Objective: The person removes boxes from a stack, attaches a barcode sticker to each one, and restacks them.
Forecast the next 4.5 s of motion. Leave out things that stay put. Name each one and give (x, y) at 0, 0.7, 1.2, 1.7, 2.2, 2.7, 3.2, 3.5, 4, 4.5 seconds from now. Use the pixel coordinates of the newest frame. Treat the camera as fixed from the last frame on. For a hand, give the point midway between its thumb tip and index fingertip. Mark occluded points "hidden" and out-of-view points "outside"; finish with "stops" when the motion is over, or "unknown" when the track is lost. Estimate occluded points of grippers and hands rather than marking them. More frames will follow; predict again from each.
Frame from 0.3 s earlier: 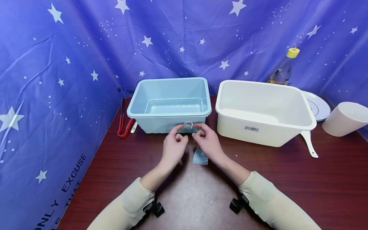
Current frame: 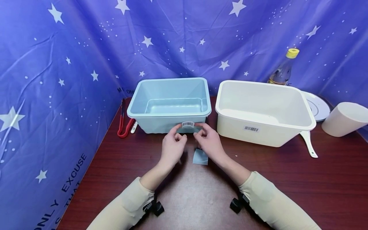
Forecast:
white plastic box: (263, 112) (263, 112) (263, 112) (263, 112) (263, 112) (263, 112) (263, 112) (266, 113) (271, 116) (271, 116)
left hand: (186, 129) (187, 130) (188, 131) (210, 132) (230, 114) (229, 106) (232, 109) stops
right hand: (197, 130) (196, 130) (202, 131) (220, 130) (254, 113) (293, 98) (312, 104) (306, 114) (313, 119) (312, 118)

